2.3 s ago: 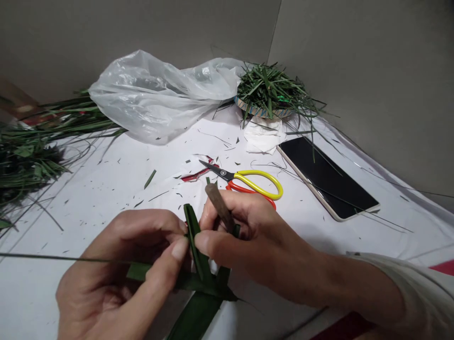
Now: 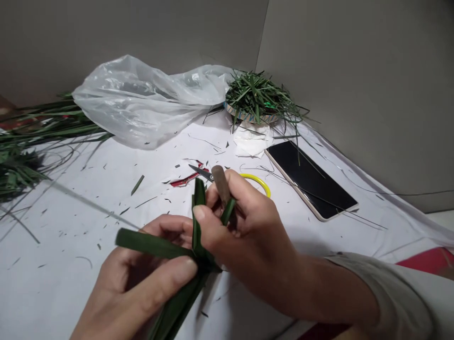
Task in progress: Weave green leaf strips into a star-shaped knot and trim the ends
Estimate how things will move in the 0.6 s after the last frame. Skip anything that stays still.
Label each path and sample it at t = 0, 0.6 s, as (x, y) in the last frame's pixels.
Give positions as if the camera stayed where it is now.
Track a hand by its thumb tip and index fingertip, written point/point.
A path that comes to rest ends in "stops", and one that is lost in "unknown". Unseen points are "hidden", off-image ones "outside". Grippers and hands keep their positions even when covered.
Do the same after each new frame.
woven green leaf knot: (201, 257) (189, 261)
wooden-handled awl: (222, 187) (220, 200)
right hand: (193, 213)/(211, 213) (182, 224)/(212, 230)

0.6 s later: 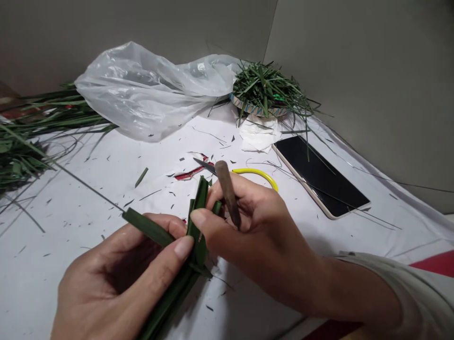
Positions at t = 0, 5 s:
woven green leaf knot: (196, 255) (164, 235)
left hand: (191, 240)/(183, 231) (184, 233)/(171, 236)

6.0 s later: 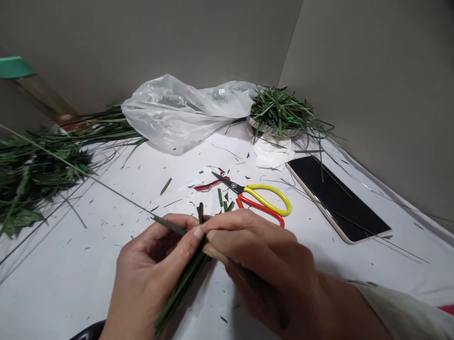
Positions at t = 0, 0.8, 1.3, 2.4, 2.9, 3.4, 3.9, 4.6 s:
woven green leaf knot: (199, 251) (200, 245) (196, 251) (209, 223) (164, 234) (190, 268) (216, 259) (197, 253)
wooden-handled awl: (243, 276) (249, 256) (288, 177) (276, 182) (257, 265) (274, 240) (257, 224) (278, 203)
left hand: (210, 234)/(196, 231) (206, 227)/(198, 222) (195, 222)/(185, 215) (203, 232)/(202, 201) (170, 218)/(169, 210) (198, 247)/(196, 248) (219, 240)/(215, 242) (206, 231)/(203, 227)
right hand: (216, 267)/(202, 270) (219, 249)/(208, 252) (258, 184)/(245, 208) (232, 199)/(237, 206) (212, 273)/(199, 261) (202, 238)/(205, 224) (207, 227)/(234, 242) (256, 194)/(231, 219)

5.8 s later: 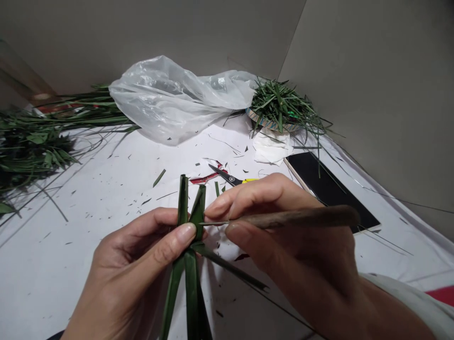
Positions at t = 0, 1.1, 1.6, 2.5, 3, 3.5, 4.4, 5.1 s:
woven green leaf knot: (192, 246) (197, 235) (196, 238) (194, 238) (196, 244) (196, 244) (196, 246) (196, 249)
wooden-handled awl: (284, 219) (284, 211) (285, 218) (281, 229) (278, 264) (283, 250) (286, 266) (269, 271)
left hand: (201, 230)/(192, 215) (205, 224)/(198, 212) (203, 226)/(191, 219) (200, 224)/(191, 216) (201, 230)/(190, 225) (205, 229)/(194, 223) (199, 212)/(189, 203) (205, 234)/(190, 229)
right hand: (229, 241)/(228, 213) (229, 225)/(227, 213) (229, 245)/(225, 214) (225, 249)/(218, 222) (220, 263)/(207, 253) (218, 261)/(214, 252) (227, 257)/(210, 252) (214, 265)/(210, 279)

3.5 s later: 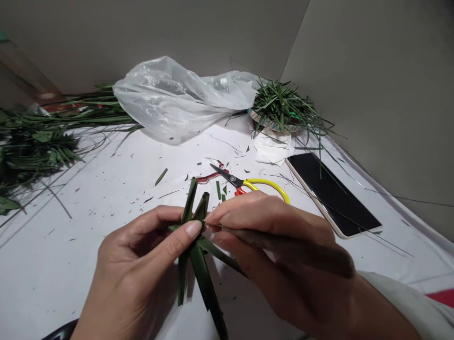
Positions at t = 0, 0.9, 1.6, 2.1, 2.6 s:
wooden-handled awl: (284, 247) (286, 263) (270, 268) (260, 271) (260, 256)
left hand: (207, 226)/(196, 221) (201, 210)/(191, 201) (207, 232)/(192, 227) (210, 233)/(198, 222) (209, 225)/(196, 220)
right hand: (220, 257)/(217, 248) (228, 255)/(212, 248) (216, 261)/(212, 275) (220, 251)/(202, 259) (220, 247)/(206, 251)

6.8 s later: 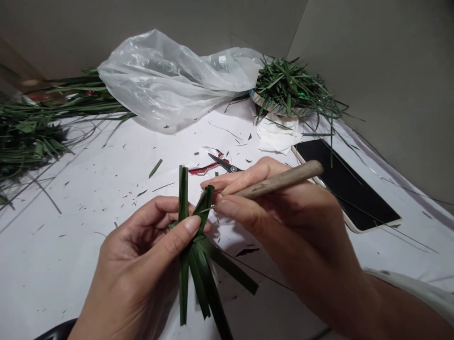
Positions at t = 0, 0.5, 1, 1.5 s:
left hand: (208, 217)/(199, 212) (208, 222)/(197, 213) (210, 220)/(196, 213) (200, 201)/(192, 191)

